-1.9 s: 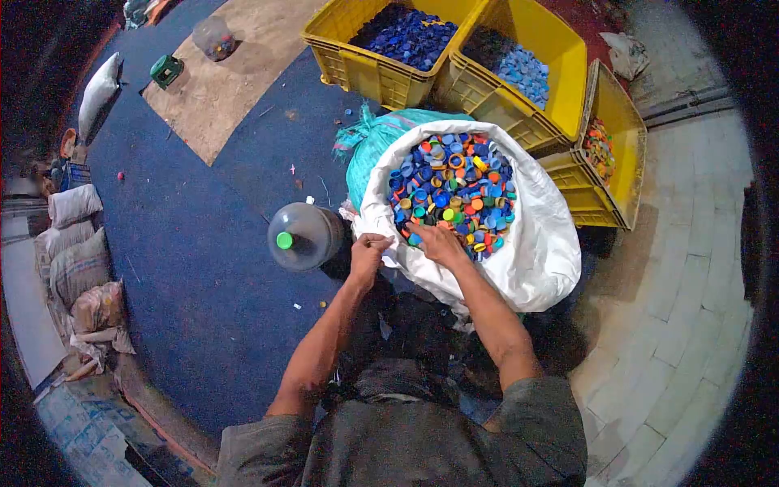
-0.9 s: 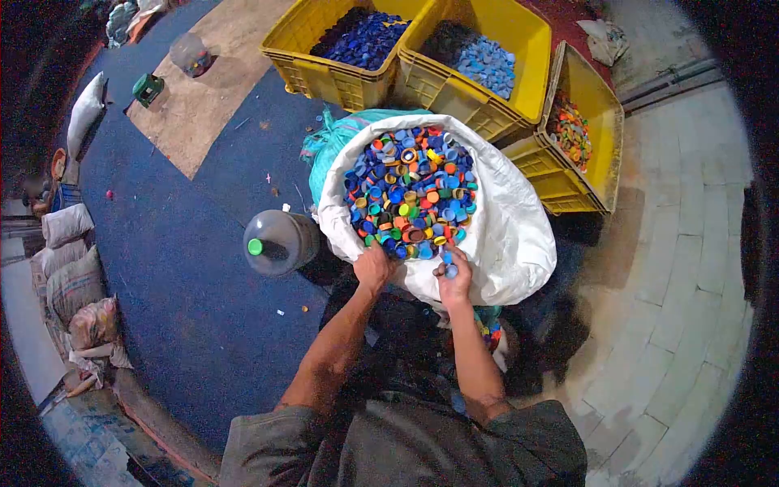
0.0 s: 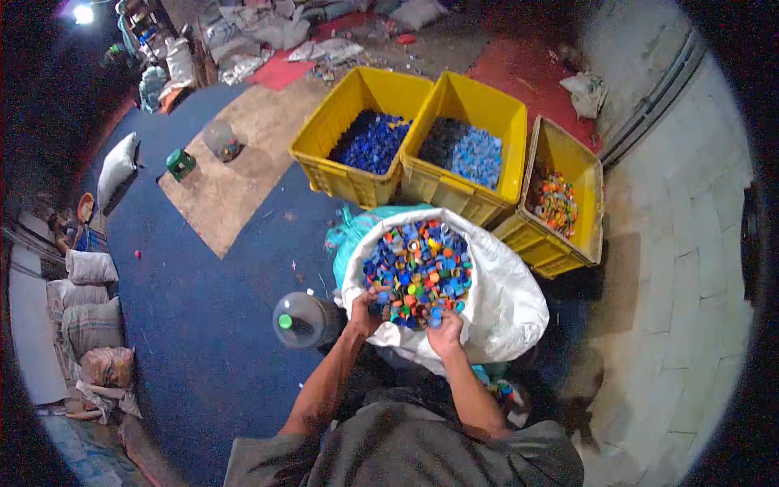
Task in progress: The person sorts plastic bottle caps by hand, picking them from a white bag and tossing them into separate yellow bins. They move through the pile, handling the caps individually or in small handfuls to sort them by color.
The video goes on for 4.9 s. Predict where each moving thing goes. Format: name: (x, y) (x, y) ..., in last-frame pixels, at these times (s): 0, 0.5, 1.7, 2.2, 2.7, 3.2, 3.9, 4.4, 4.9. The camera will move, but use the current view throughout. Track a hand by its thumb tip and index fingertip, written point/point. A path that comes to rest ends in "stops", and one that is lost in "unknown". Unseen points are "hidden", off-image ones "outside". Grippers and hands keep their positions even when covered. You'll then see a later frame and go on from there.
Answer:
handful of light blue caps: (436, 318) (432, 300) hidden hidden hidden hidden hidden hidden hidden
handful of light blue caps: (379, 302) (397, 280) hidden hidden hidden hidden hidden hidden hidden
handful of light blue caps: hidden hidden hidden hidden (439, 314) (472, 336) (458, 335) (431, 322) (434, 322)
handful of light blue caps: hidden hidden hidden hidden hidden hidden (418, 314) (390, 329) (402, 328)
left hand: (374, 296)/(386, 288) (394, 264)/(405, 271) (385, 325)/(388, 327) (398, 331)/(397, 333) (413, 331)/(410, 331) (433, 319)/(418, 312) (416, 311)/(416, 310) (386, 318)/(390, 319) (404, 314)/(404, 314)
right hand: (444, 309)/(438, 303) (443, 292)/(436, 286) (433, 330)/(441, 315) (428, 325)/(440, 309) (432, 323)/(442, 311) (482, 328)/(477, 325) (450, 335)/(453, 333) (429, 327)/(436, 314) (430, 323)/(438, 318)

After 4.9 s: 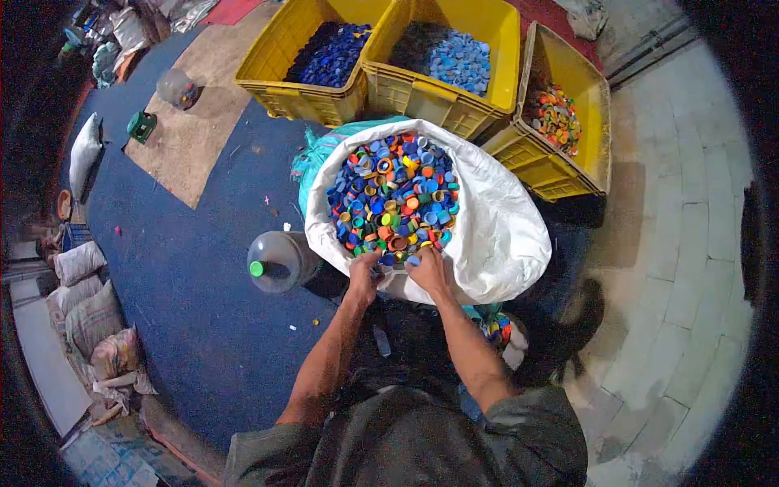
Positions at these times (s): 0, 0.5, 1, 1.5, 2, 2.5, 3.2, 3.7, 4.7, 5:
handful of light blue caps: (414, 261) (427, 264) (429, 258) (470, 265) (470, 273) (464, 280) (496, 139) hidden hidden hidden
handful of light blue caps: (375, 270) (379, 264) hidden hidden hidden hidden (459, 114) hidden hidden hidden
left hand: (377, 253)/(377, 253) (379, 246)/(376, 254) (392, 252)/(386, 254) (435, 223)/(420, 217) (440, 219)/(425, 210) (433, 230)/(423, 227) (428, 94)/(450, 106) (361, 188)/(372, 199) (410, 236)/(392, 227) (415, 236)/(395, 224)
right hand: (409, 262)/(420, 255) (422, 270)/(432, 259) (421, 255)/(433, 248) (486, 262)/(473, 250) (482, 271)/(472, 257) (474, 277)/(467, 265) (522, 164)/(511, 159) (541, 423)/(543, 427) outside (558, 472)/(567, 461)

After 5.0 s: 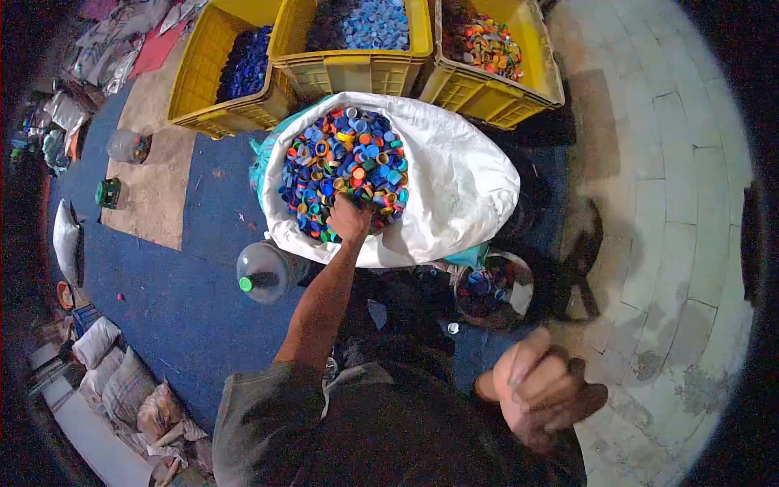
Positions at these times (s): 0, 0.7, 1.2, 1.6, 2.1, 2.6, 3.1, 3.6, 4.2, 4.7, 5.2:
handful of dark blue caps: hidden (319, 250) (318, 265) hidden hidden hidden (274, 267) (263, 288) (253, 235) hidden hidden
handful of dark blue caps: hidden hidden hidden hidden (379, 227) (379, 230) hidden hidden (298, 230) hidden hidden
left hand: (369, 204)/(346, 200) (308, 240)/(317, 237) (306, 250)/(314, 250) (321, 252)/(321, 256) (335, 242)/(334, 236) (333, 236)/(330, 230) (271, 263)/(274, 253) (251, 285)/(259, 276) (236, 228)/(251, 224) (171, 136)/(203, 131) (301, 233)/(332, 248)
right hand: (532, 437)/(546, 421) (401, 221)/(407, 215) (357, 244)/(358, 235) (355, 237)/(353, 231) (387, 224)/(387, 223) (386, 220)/(382, 220) (317, 231)/(318, 218) (315, 231)/(309, 219) (300, 222)/(293, 215) (224, 68)/(225, 56) (231, 278)/(211, 236)

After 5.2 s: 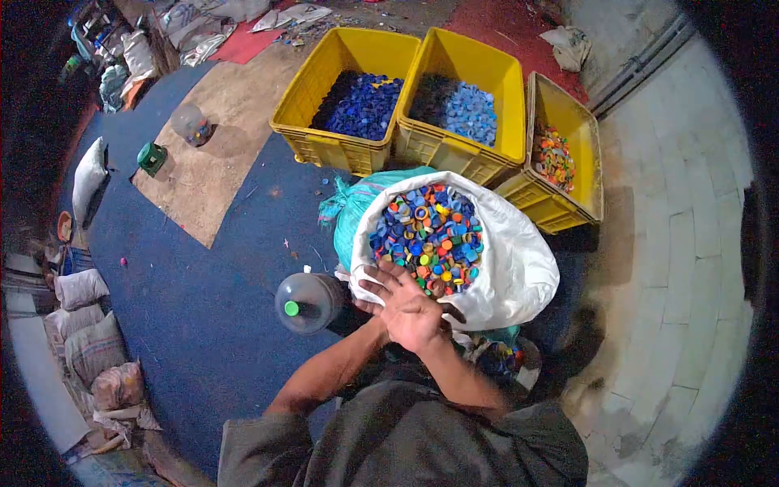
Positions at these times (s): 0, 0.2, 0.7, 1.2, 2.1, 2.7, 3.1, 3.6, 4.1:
handful of light blue caps: hidden hidden hidden hidden (473, 256) (500, 295) (501, 300) (502, 292) (497, 287)
left hand: (413, 281)/(435, 300) (425, 292)/(446, 309) (456, 316)/(475, 330) (464, 305)/(485, 320) (461, 306)/(461, 314) (461, 274)/(450, 269) stops
right hand: (411, 302)/(385, 261) (446, 311)/(420, 273) (494, 332)/(465, 299) (501, 295)/(496, 282) (470, 258)/(480, 254) (490, 293)/(497, 290) (491, 297)/(497, 294) (494, 289)/(497, 286) (490, 283)/(491, 279)

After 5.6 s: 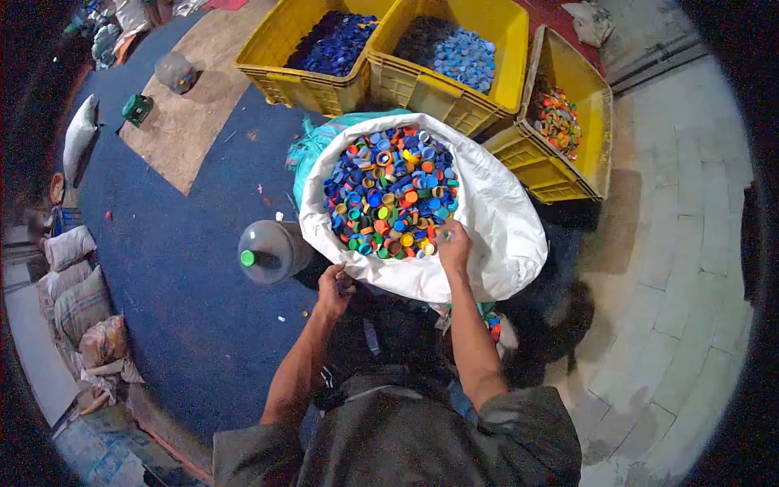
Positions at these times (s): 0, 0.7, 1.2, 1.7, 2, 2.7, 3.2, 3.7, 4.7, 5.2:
handful of light blue caps: (446, 235) (443, 207) (457, 252) (458, 252) (458, 256) (433, 267) (512, 101) hidden hidden hidden
handful of light blue caps: (343, 280) hidden hidden (422, 181) (422, 180) (396, 243) (481, 67) hidden hidden hidden
left hand: (343, 264)/(340, 272) (386, 235)/(381, 241) (423, 187)/(420, 177) (430, 184)/(418, 184) (425, 181)/(419, 182) (390, 220)/(403, 223) (452, 36)/(478, 58) (320, 130)/(345, 138) (310, 234)/(309, 232) (319, 215)/(314, 209)
right hand: (439, 231)/(446, 220) (438, 212)/(446, 196) (458, 254)/(464, 241) (459, 254)/(464, 242) (464, 256)/(464, 244) (441, 263)/(433, 252) (533, 119)/(524, 116) (474, 227)/(472, 223) (372, 208)/(374, 181) (367, 201)/(372, 181)

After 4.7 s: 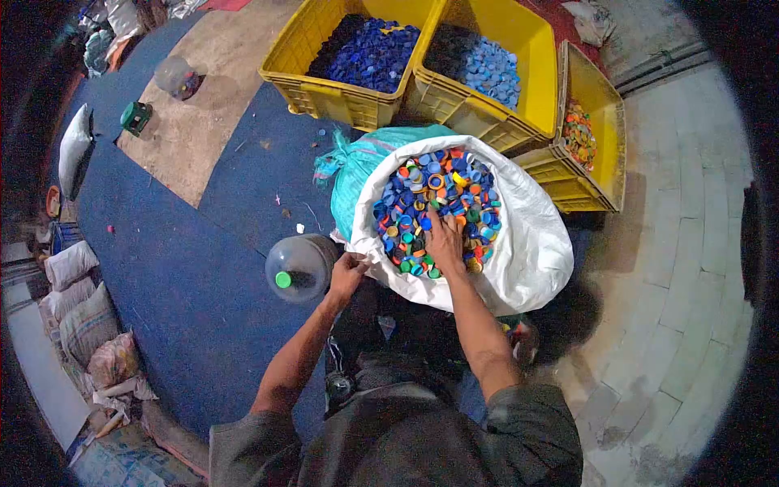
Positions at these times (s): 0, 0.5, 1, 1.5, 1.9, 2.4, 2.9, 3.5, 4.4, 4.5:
handful of dark blue caps: hidden (427, 221) (428, 282) (431, 283) (431, 263) (430, 240) (429, 219) (437, 276) (487, 262) (492, 266)
handful of dark blue caps: hidden hidden hidden (378, 214) (370, 237) (367, 252) (382, 231) (408, 198) (459, 266) (465, 271)
left hand: (369, 262)/(365, 258) (378, 243)/(371, 236) (384, 220)/(367, 210) (384, 215)/(372, 212) (370, 227)/(377, 225) (366, 235)/(370, 240) (391, 228)/(382, 225) (413, 203)/(406, 194) (465, 247)/(474, 247) (471, 253)/(479, 250)
right hand: (430, 234)/(433, 208) (427, 227)/(432, 208) (443, 271)/(438, 263) (442, 271)/(440, 263) (434, 234)/(437, 216) (434, 226)/(430, 202) (428, 226)/(434, 202) (426, 279)/(447, 260) (482, 271)/(490, 247) (479, 275)/(490, 247)

